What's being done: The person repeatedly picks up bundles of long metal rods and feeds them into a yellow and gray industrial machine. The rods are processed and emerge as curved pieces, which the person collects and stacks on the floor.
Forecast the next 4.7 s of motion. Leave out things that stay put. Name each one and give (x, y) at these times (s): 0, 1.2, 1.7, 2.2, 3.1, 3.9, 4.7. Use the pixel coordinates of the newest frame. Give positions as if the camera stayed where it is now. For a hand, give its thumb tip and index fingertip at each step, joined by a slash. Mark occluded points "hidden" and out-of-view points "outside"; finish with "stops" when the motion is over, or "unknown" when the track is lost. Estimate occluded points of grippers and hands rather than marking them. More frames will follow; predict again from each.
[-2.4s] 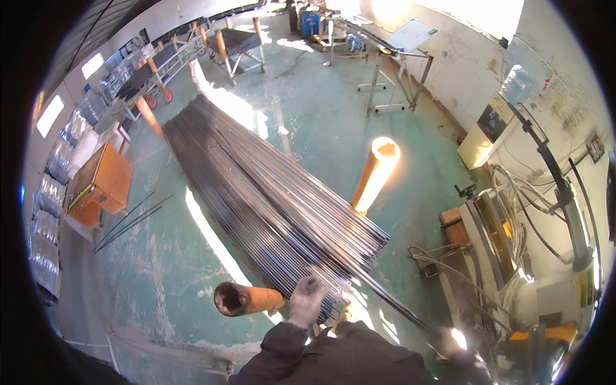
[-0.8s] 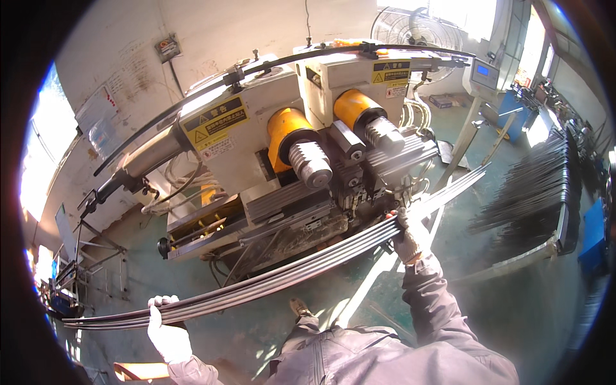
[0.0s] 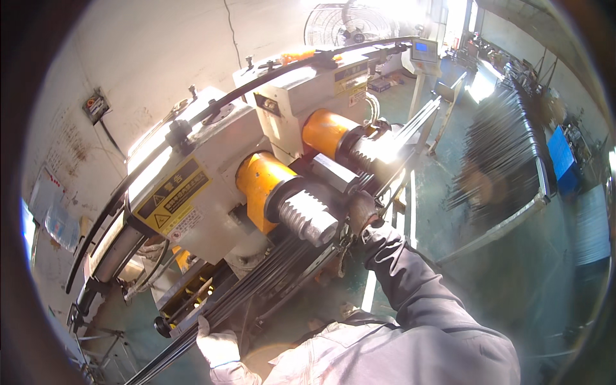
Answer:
bundle of long metal rods: (329, 226) (340, 220) (335, 206) (314, 227) (360, 193) (359, 213) (342, 198)
left hand: (199, 318)/(207, 307) (206, 313)/(212, 302) (190, 339)/(189, 329) (141, 381)/(142, 373) outside/(140, 373) (249, 337)/(246, 330) (199, 332)/(192, 331)
right hand: (348, 191)/(343, 196) (368, 235)/(364, 238) (380, 261)/(380, 269) (369, 308)/(374, 312) (356, 310)/(363, 311) (367, 264)/(370, 264) (363, 189)/(350, 189)

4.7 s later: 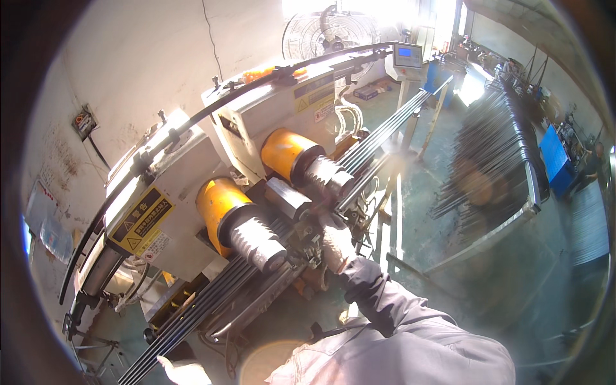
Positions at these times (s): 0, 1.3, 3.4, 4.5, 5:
bundle of long metal rods: (303, 219) (312, 222) (311, 227) (291, 236) (289, 238)
left hand: (176, 344)/(169, 343) (97, 172)/(100, 165) (136, 157)/(145, 150) unknown
right hand: (322, 211)/(311, 210) (301, 192)/(297, 189) (291, 205)/(290, 205) (291, 211)/(289, 209) (283, 216)/(284, 209)

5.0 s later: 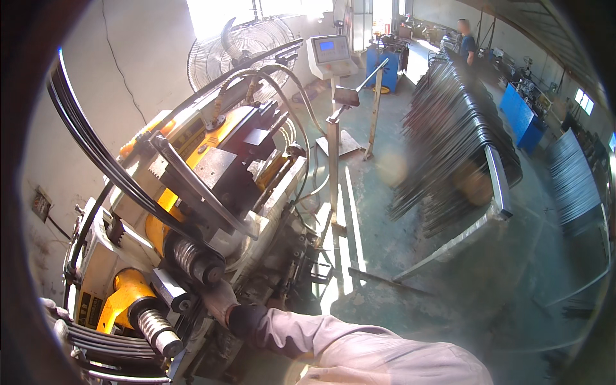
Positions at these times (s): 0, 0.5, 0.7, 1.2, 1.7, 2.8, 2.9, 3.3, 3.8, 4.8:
bundle of long metal rods: (204, 306) (404, 329) (496, 272) (496, 158) (482, 132) hidden hidden hidden hidden hidden
right hand: (190, 288)/(195, 277) (391, 293)/(389, 293) (500, 256)/(500, 252) (496, 159)/(495, 143) (491, 140)/(492, 129) outside outside outside outside outside

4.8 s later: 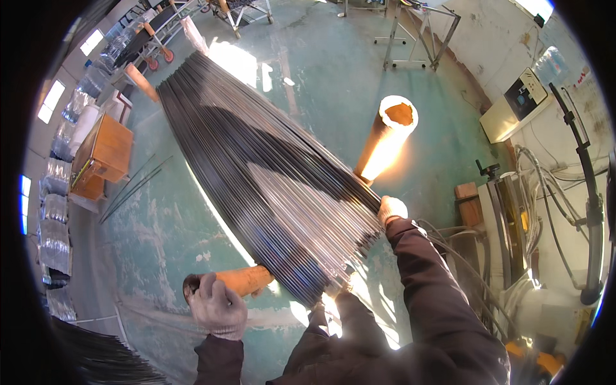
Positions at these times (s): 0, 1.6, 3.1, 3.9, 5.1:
bundle of long metal rods: (303, 149) outside outside outside outside
left hand: (223, 292)/(222, 287) (512, 356)/(511, 354) (548, 284)/(545, 289) (540, 312)/(539, 316) (534, 165)/(530, 163)
right hand: (383, 207)/(384, 207) outside outside outside outside

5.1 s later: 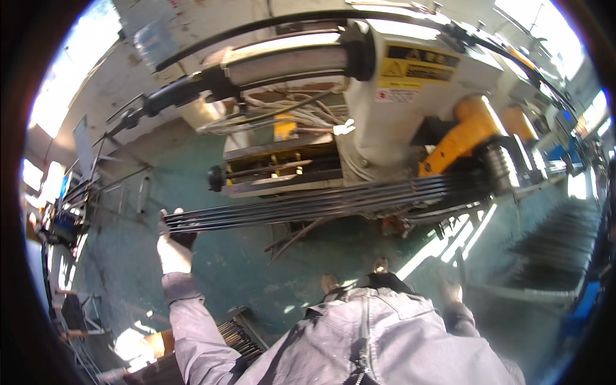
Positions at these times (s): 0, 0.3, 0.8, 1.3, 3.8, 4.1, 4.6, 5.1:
bundle of long metal rods: (501, 180) (506, 182) (486, 212) (479, 193) (480, 168) (515, 187) (522, 189) (526, 185)
left hand: (159, 221)/(165, 210) (154, 233)/(164, 217) (318, 247)/(320, 241) (339, 214)/(344, 208) unknown
right hand: (443, 283)/(440, 288) (433, 267)/(431, 273) (451, 243)/(451, 247) (458, 238)/(456, 242) (487, 154)/(485, 144) (502, 158)/(497, 152) (496, 164)/(493, 157) (499, 161)/(493, 158)

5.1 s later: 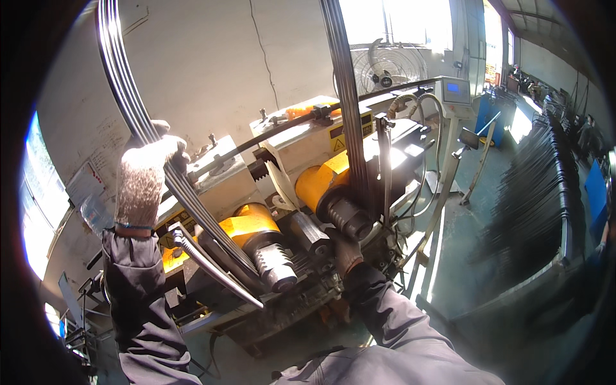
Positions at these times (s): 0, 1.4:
left hand: (172, 140)/(170, 133) (158, 170)/(156, 158)

